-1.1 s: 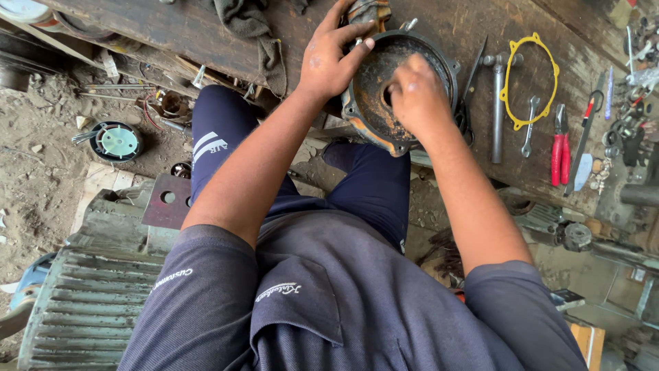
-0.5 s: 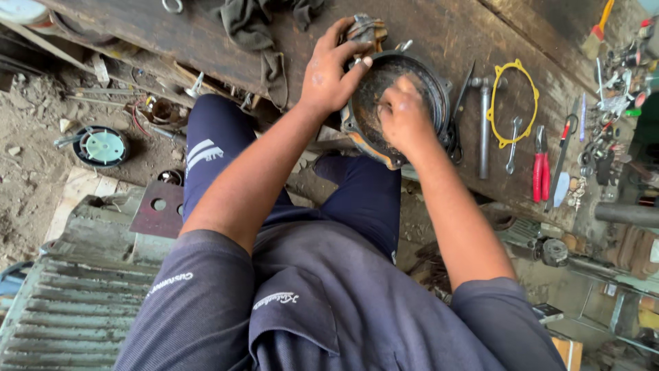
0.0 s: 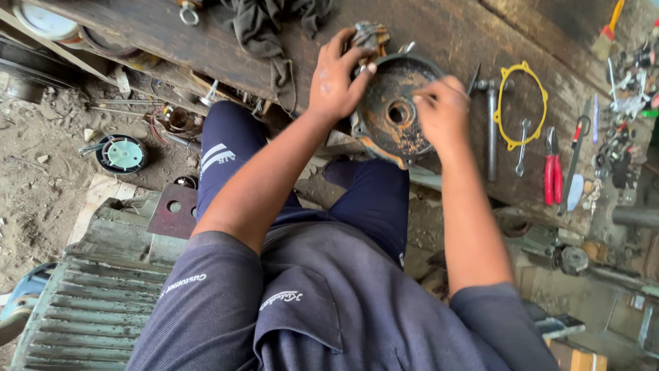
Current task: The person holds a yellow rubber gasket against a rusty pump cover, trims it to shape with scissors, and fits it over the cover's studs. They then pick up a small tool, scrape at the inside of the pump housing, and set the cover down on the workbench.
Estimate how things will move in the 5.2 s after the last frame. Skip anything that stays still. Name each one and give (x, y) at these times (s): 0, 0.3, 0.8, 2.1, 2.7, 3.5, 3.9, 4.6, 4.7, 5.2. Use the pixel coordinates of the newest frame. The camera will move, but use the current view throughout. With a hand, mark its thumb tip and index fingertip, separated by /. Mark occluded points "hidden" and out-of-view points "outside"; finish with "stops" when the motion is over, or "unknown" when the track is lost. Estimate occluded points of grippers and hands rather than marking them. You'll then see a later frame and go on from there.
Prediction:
rusty round black pump housing: (402, 108) (398, 104) (402, 100) (410, 97) (409, 95) (396, 95) (398, 100) (405, 103) stops
small green piece of sandpaper: (425, 96) (427, 94) hidden hidden hidden (408, 88) (388, 99) hidden hidden hidden
left hand: (371, 71)/(369, 52) (360, 98)/(340, 66) (357, 136)/(355, 69) (367, 140)/(356, 65) (366, 137)/(355, 64) (363, 122)/(340, 86) (368, 81)/(368, 52) (373, 83)/(373, 59) stops
right hand: (413, 98)/(417, 94) (425, 99)/(429, 95) (390, 103)/(387, 98) (395, 106)/(395, 104) (395, 104)/(393, 99) (409, 93)/(411, 87) (391, 107)/(392, 100) stops

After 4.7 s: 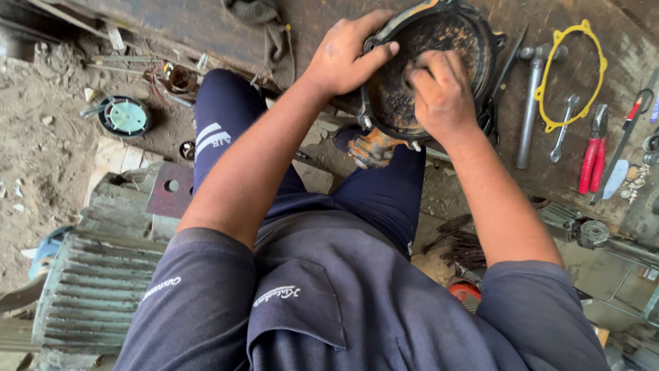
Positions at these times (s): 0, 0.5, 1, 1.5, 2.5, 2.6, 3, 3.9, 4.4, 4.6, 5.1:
rusty round black pump housing: (430, 72) (427, 74) (422, 73) (417, 70) (394, 66) (387, 71) (401, 84) (402, 89) (400, 81) (393, 77) (356, 47)
small green piece of sandpaper: hidden hidden hidden hidden (394, 61) (386, 57) (380, 74) (425, 72) (452, 70) (449, 74) (442, 82)
left hand: (392, 49)/(393, 14) (391, 49)/(391, 14) (385, 49)/(386, 18) (381, 42)/(381, 12) (361, 44)/(354, 19) (358, 49)/(350, 21) (360, 55)/(359, 34) (361, 73)/(353, 28) (361, 60)/(355, 32) (352, 53)/(349, 28) (313, 14)/(318, 9)
right hand: (416, 78)/(410, 75) (413, 78)/(409, 75) (406, 84)/(403, 81) (405, 74)/(400, 71) (403, 80)/(407, 76) (395, 75)/(399, 71) (387, 84)/(388, 79) (396, 88)/(398, 88) (449, 85)/(451, 87) (437, 105)/(438, 105) (478, 95)/(487, 95)

